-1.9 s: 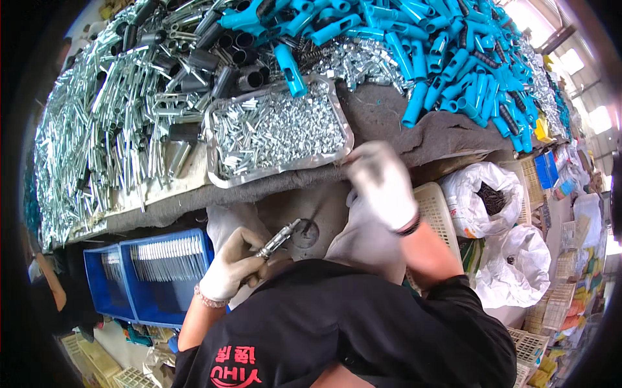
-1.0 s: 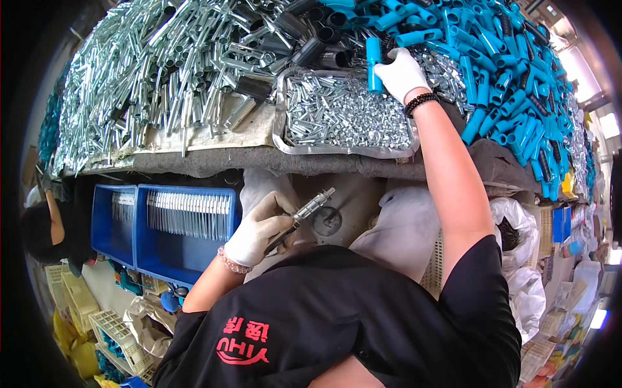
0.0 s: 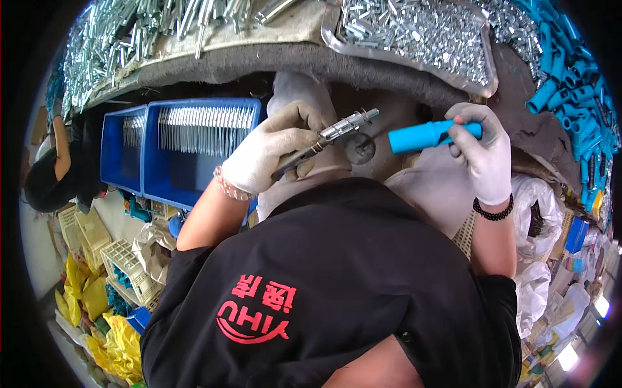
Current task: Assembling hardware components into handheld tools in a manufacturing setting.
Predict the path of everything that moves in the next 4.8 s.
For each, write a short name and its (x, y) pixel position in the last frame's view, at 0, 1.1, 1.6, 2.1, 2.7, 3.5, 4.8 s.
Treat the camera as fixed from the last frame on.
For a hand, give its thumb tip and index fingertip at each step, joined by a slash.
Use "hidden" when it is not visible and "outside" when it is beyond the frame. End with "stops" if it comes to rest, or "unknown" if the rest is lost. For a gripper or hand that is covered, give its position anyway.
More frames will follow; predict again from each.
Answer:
steel barrel assembly: (326, 140) (319, 167) (305, 171) (300, 174) (303, 177) (308, 182) (333, 168)
teal slotted plastic sleeve: (433, 135) (356, 128) (340, 119) (333, 122) (347, 135) (361, 134) (370, 101)
left hand: (313, 134)/(316, 131) (357, 144)/(370, 137) (332, 130)/(350, 128) (330, 132)/(348, 136) (340, 150)/(354, 138) (340, 150)/(357, 128) (358, 108)/(372, 96)
right hand: (455, 124)/(456, 112) (381, 89)/(386, 74) (390, 24)/(386, 9) (376, 99)/(375, 89) (360, 146)/(365, 134) (405, 98)/(408, 74) (403, 111)/(395, 101)

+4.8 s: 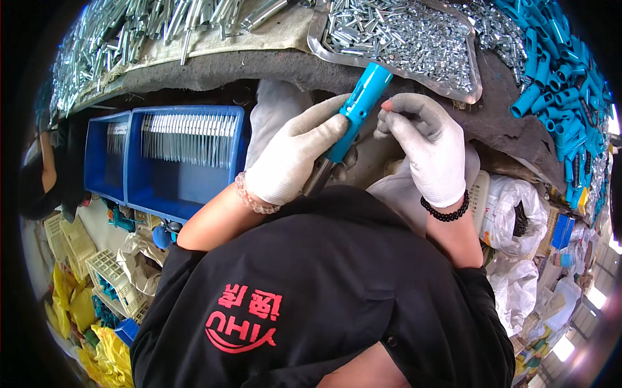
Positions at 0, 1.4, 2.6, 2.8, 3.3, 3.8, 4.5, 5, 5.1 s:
steel barrel assembly: (319, 177) (304, 171) (257, 125) (219, 126) (250, 184) hidden hidden hidden hidden
teal slotted plastic sleeve: (358, 110) (332, 90) (215, 58) (173, 83) (282, 115) (367, 161) (361, 114) (386, 125) (390, 128)
black grip sleeve: hidden hidden hidden hidden (381, 43) (385, 152) (364, 113) (388, 123) (394, 128)
dark coil spring: hidden hidden hidden hidden hidden hidden hidden (508, 79) (479, 109)
left hand: (345, 117)/(358, 104) (308, 74)/(349, 111) (189, 60)/(235, 51) (161, 85)/(194, 72) (258, 106)/(294, 117) (377, 164)/(387, 130) (365, 130)/(363, 124) (392, 142)/(387, 129) (395, 150)/(388, 127)
right hand: (389, 120)/(381, 110) (451, 60)/(444, 52) (247, 145)/(277, 145) (226, 30)/(265, 13) (398, 44)/(397, 16) (393, 170)/(420, 123) (498, 24)/(501, 25) (511, 90)/(515, 85) (492, 122)/(497, 110)

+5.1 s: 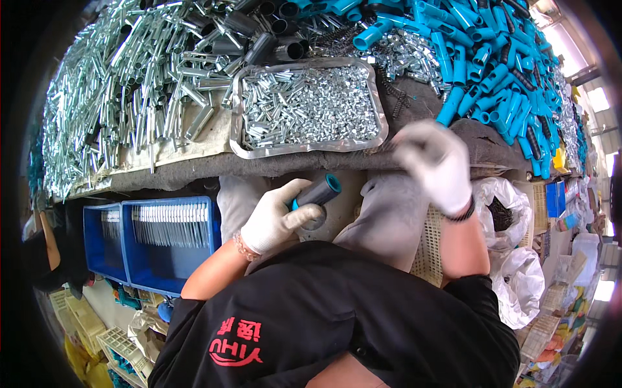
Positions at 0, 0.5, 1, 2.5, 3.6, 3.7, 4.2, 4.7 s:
steel barrel assembly: hidden hidden hidden hidden hidden hidden (266, 253) (236, 216)
teal slotted plastic sleeve: (315, 193) (298, 202) (230, 192) (245, 230) (310, 234) (284, 225) (238, 243) (202, 226)
black grip sleeve: (318, 192) (313, 197) (233, 188) (266, 219) (331, 234) (304, 220) (201, 232) (177, 235)
teal and black pistol handle: hidden outside outside (326, 195) (380, 253) (358, 210) (138, 202) (141, 236)
left hand: (320, 211)/(316, 191) (315, 223)/(301, 181) (242, 209)/(229, 184) (273, 247)/(273, 205) (326, 254)/(327, 231) (307, 240)/(308, 220) (238, 242)/(247, 224) (198, 224)/(213, 200)
right hand: (399, 154)/(401, 141) (346, 183)/(351, 178) outside (406, 203)/(377, 181) (391, 221)/(365, 198) (409, 163)/(381, 152) (413, 66)/(411, 56) (414, 67)/(411, 61)

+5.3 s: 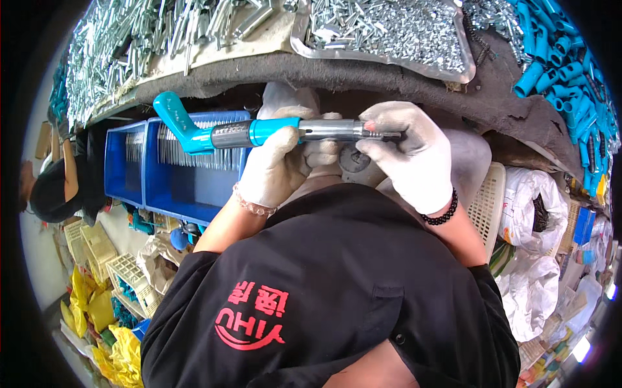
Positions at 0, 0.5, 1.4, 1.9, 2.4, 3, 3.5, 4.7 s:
steel barrel assembly: (328, 130) (339, 145) (342, 150) (341, 146) (345, 151) (356, 151) (361, 152) hidden
teal slotted plastic sleeve: (274, 131) (289, 143) (293, 148) (292, 144) (298, 146) hidden hidden hidden
black grip sleeve: (231, 135) (242, 144) (249, 149) (249, 144) (253, 145) (377, 148) (382, 145) hidden
teal and black pistol handle: (181, 126) (181, 132) (191, 136) (193, 131) (198, 129) (413, 166) (412, 137) (386, 162)
threaded steel nozzle: (379, 130) (379, 146) (380, 153) (380, 148) (383, 155) (363, 155) (353, 155) hidden
left hand: (288, 129)/(305, 109) (311, 145)/(326, 128) (312, 149)/(327, 138) (313, 145)/(320, 131) (317, 148)/(327, 137) (369, 155)/(374, 144) (365, 103)/(363, 95) (376, 165)/(377, 151)
right hand: (361, 147)/(371, 124) (368, 152)/(374, 142) (382, 159)/(382, 153) (379, 155)/(380, 143) (372, 164)/(383, 148) (423, 192)/(437, 139) (412, 147)/(419, 125) (390, 171)/(390, 164)

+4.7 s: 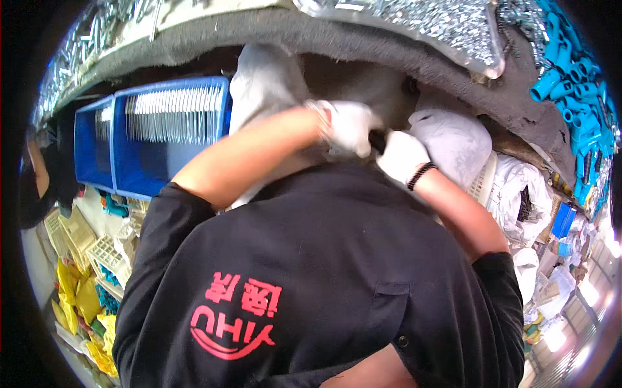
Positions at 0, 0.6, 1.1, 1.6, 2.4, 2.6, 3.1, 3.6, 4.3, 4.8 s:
teal and black pistol handle: (377, 141) (370, 144) (472, 251) hidden hidden hidden hidden hidden hidden hidden
steel outer tube: hidden hidden hidden hidden outside outside (165, 2) (273, 85) (293, 170) (310, 150)
slotted steel inner tube: hidden hidden hidden hidden hidden hidden hidden (330, 68) (346, 156) (358, 124)
left hand: (367, 144)/(367, 127) (361, 149)/(368, 139) (448, 185)/(475, 160) (298, 100)/(302, 66) (269, 129)/(272, 105) (199, 69)/(197, 54) (183, 6)/(173, 4) (300, 105)/(290, 65) (304, 153)/(307, 157) (326, 128)/(322, 131)
right hand: (380, 150)/(381, 142) (378, 154)/(379, 152) (466, 249)/(481, 247) (424, 231)/(434, 225) outside outside outside (397, 76)/(388, 52) outside (498, 5)/(493, 7)

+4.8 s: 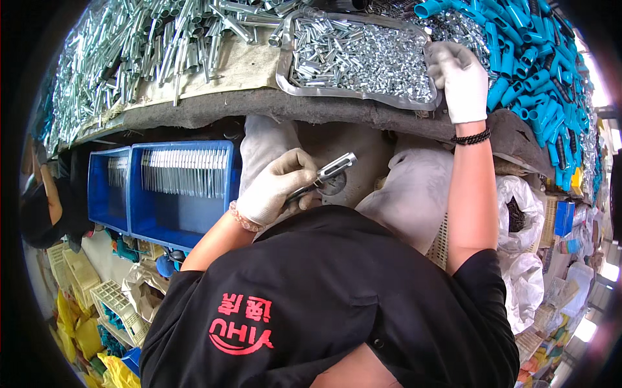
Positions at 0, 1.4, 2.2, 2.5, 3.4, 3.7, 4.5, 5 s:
steel outer tube: (303, 188) (311, 115) (364, 12) hidden hidden hidden (300, 110) hidden
slotted steel inner tube: (337, 166) (327, 92) (379, 0) (384, 13) (388, 16) (386, 2) (342, 100) hidden
tangled coil springs: hidden hidden (406, 27) (394, 55) (412, 28) (411, 34) hidden hidden
left hand: (313, 171)/(312, 174) (305, 133)/(321, 117) (392, 43)/(376, 19) (381, 63)/(370, 40) (400, 32)/(388, 46) (400, 23)/(390, 26) (322, 122)/(309, 97) (197, 183)/(194, 166)
right hand: (434, 44)/(433, 47) outside/(427, 19) (433, 28)/(414, 53) (424, 28)/(407, 62) (409, 61)/(421, 43) (418, 38)/(404, 39) (402, 107)/(399, 82) (282, 162)/(281, 145)

